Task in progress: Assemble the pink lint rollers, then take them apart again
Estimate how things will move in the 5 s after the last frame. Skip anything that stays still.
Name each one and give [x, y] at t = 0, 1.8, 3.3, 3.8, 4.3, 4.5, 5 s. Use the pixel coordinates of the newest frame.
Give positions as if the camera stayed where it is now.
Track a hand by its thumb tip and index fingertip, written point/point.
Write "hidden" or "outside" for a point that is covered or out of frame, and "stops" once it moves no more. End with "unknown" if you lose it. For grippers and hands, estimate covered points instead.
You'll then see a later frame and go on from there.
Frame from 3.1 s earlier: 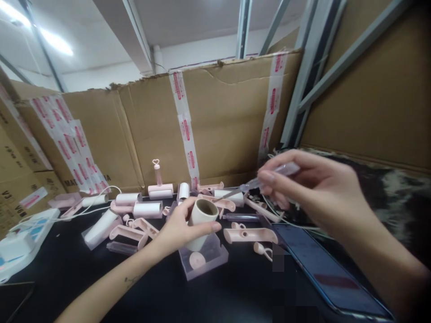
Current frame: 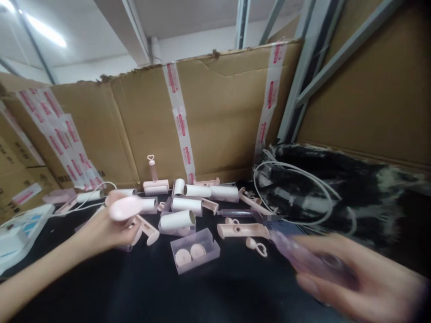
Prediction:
clear-handled craft knife: [296, 251] [282, 231] [225, 216] hidden hidden hidden hidden
pink roller frame: [128, 209] [224, 205] stops
pink roller frame: [156, 184] [156, 184] [150, 187] [150, 202] [150, 220] [175, 212] [193, 180]
white lint roll: [156, 190] [156, 190] [150, 201] [140, 275] [143, 236] [165, 226] [182, 183]
translucent purple roller cover: hidden hidden [154, 207] [142, 281] [144, 237] [161, 232] [154, 191]
translucent roller handle: [153, 172] [153, 172] [142, 168] [136, 242] [177, 211] [200, 197] [226, 182]
pink heart-loop handle cap: [151, 160] [151, 160] [137, 145] [129, 225] [209, 192] [230, 176] [273, 181]
left hand: [143, 209]/[140, 204] [161, 213]/[163, 225] [152, 171]/[141, 167] [140, 255]/[132, 234] [147, 226]/[144, 208] [155, 223]/[156, 206] [163, 189]/[148, 173]
right hand: [298, 286]/[274, 261] [246, 225]/[243, 210] unknown

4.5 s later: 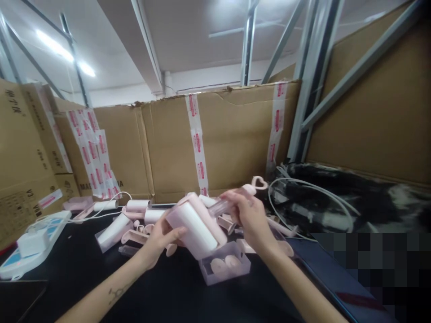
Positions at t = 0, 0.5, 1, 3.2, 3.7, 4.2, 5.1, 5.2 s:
clear-handled craft knife: hidden hidden hidden hidden [192, 267] [201, 244] [215, 210] [211, 208]
pink roller frame: [205, 215] [221, 188] [186, 212] [167, 240] [166, 239] [165, 236] [199, 183] [197, 183]
white lint roll: [196, 228] [210, 190] [186, 201] [160, 251] [158, 256] [157, 253] [189, 201] [191, 200]
translucent purple roller cover: [187, 237] [172, 200] [161, 203] stops
translucent roller handle: [226, 204] [250, 191] [186, 238] [190, 247] [190, 247] [190, 247] hidden hidden
pink heart-loop handle cap: [255, 186] [296, 191] [186, 259] [204, 243] [204, 243] [204, 243] hidden hidden
left hand: [183, 227]/[180, 213] [182, 198]/[166, 183] [175, 200]/[180, 190] [175, 251]/[162, 239] [170, 251]/[159, 238] [170, 245]/[157, 236] [199, 184]/[193, 180] [199, 183]/[192, 181]
right hand: [230, 189]/[227, 196] [255, 183]/[249, 184] [219, 209]/[217, 193] unknown

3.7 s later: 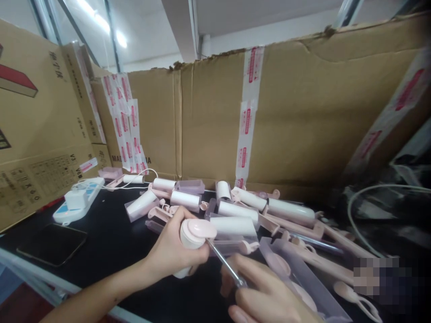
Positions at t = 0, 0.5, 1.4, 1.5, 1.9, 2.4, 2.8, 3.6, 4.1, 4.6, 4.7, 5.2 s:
clear-handled craft knife: [230, 269] [250, 246] [279, 211] [270, 206] [297, 189] [293, 201] [299, 198] [311, 192] [414, 200] [402, 205] [399, 205] [309, 180]
translucent purple roller cover: [293, 278] [293, 278] [293, 278] [293, 278] [293, 278] [293, 278] [293, 278] [293, 278] [293, 278] outside outside [239, 278]
pink roller frame: [201, 230] [199, 225] [253, 172] [248, 172] [264, 194] stops
white lint roll: [189, 244] [188, 240] [230, 191] [231, 191] [218, 175] [245, 194] [245, 198] [251, 187] [340, 282] outside outside [229, 262]
left hand: [207, 245]/[195, 228] [206, 238]/[191, 224] [253, 173]/[241, 167] [250, 173]/[239, 168] [239, 165]/[223, 158] [253, 201]/[257, 182] [248, 206]/[259, 189] [259, 202]/[253, 184] [311, 276]/[355, 263] outside/[317, 299] outside/[331, 316] [231, 279]/[235, 245]

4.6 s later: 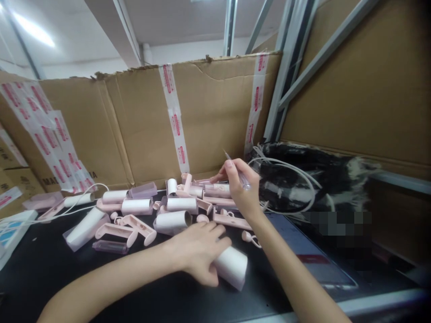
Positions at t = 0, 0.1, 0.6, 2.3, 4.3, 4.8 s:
clear-handled craft knife: [239, 172] [238, 172] [209, 165] [207, 173] [245, 199] [245, 214]
translucent purple roller cover: [232, 278] [236, 284] [177, 257] [165, 256] [165, 256] [168, 254]
pink roller frame: [187, 183] [187, 183] [187, 183] [171, 187] [207, 237] [207, 237]
white lint roll: [230, 265] [233, 272] [176, 247] [163, 246] [163, 246] [167, 244]
left hand: [218, 272]/[224, 247] [226, 296]/[230, 255] [174, 261]/[176, 231] [174, 199]/[171, 185] unknown
right hand: [226, 162]/[223, 175] [226, 162]/[223, 175] [193, 168]/[193, 165] [202, 185]/[198, 178] [237, 208]/[226, 208] [232, 220]/[220, 214]

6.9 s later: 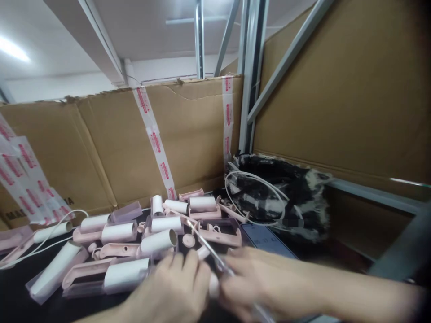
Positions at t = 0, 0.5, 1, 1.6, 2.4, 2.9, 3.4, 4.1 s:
clear-handled craft knife: [222, 266] [235, 225] [244, 195] [197, 180] [196, 244] [194, 239] [203, 252] hidden
translucent purple roller cover: [127, 283] [127, 283] [127, 283] [127, 283] [134, 271] [127, 263] [127, 255] [127, 255]
pink roller frame: [202, 252] [202, 252] [202, 252] [202, 252] [184, 260] [178, 259] [182, 253] [182, 253]
white lint roll: [127, 274] [127, 274] [127, 274] [127, 274] [132, 260] [126, 254] [127, 247] [127, 247]
translucent roller handle: [192, 283] [170, 255] [153, 232] [174, 203] hidden hidden hidden hidden
pink heart-loop handle cap: [213, 285] [221, 238] [226, 205] [188, 193] hidden hidden hidden hidden
white lint roll: [55, 270] [55, 270] [55, 270] [55, 270] [55, 270] [55, 270] [55, 270] [44, 258]
translucent purple roller cover: [54, 283] [54, 283] [54, 283] [54, 283] [54, 283] [54, 283] [54, 283] [38, 278]

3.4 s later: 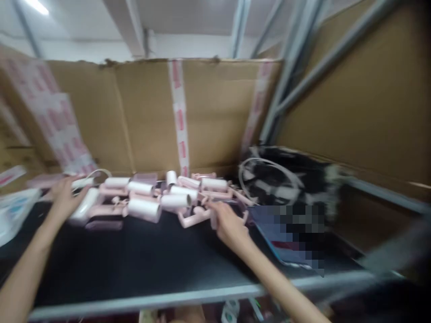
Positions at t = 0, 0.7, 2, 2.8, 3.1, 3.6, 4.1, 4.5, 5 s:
white lint roll: [86, 205] [83, 199] [149, 247] [154, 241] [151, 238] [149, 239] [136, 243] [147, 235] [147, 244]
translucent purple roller cover: [84, 215] [78, 213] [153, 224] stops
round pink end cap: hidden hidden [164, 232] [153, 235] [152, 232] [151, 232] hidden hidden hidden
round pink end cap: hidden hidden hidden hidden hidden hidden [165, 225] [161, 202] [152, 239]
left hand: [90, 186]/[85, 177] [88, 204]/[82, 189] [154, 271]/[156, 243] [162, 259]/[158, 223] [160, 258]/[155, 219] [160, 260]/[150, 216] [128, 255]/[144, 234] [147, 256]/[150, 222] [156, 266]/[153, 229]
right hand: [217, 215]/[205, 205] [187, 183]/[183, 178] [169, 224]/[161, 229] [163, 240]/[151, 234] [161, 243]/[148, 234] [159, 242]/[144, 234] [165, 220]/[161, 221] [162, 206]/[159, 202] [165, 243]/[141, 227]

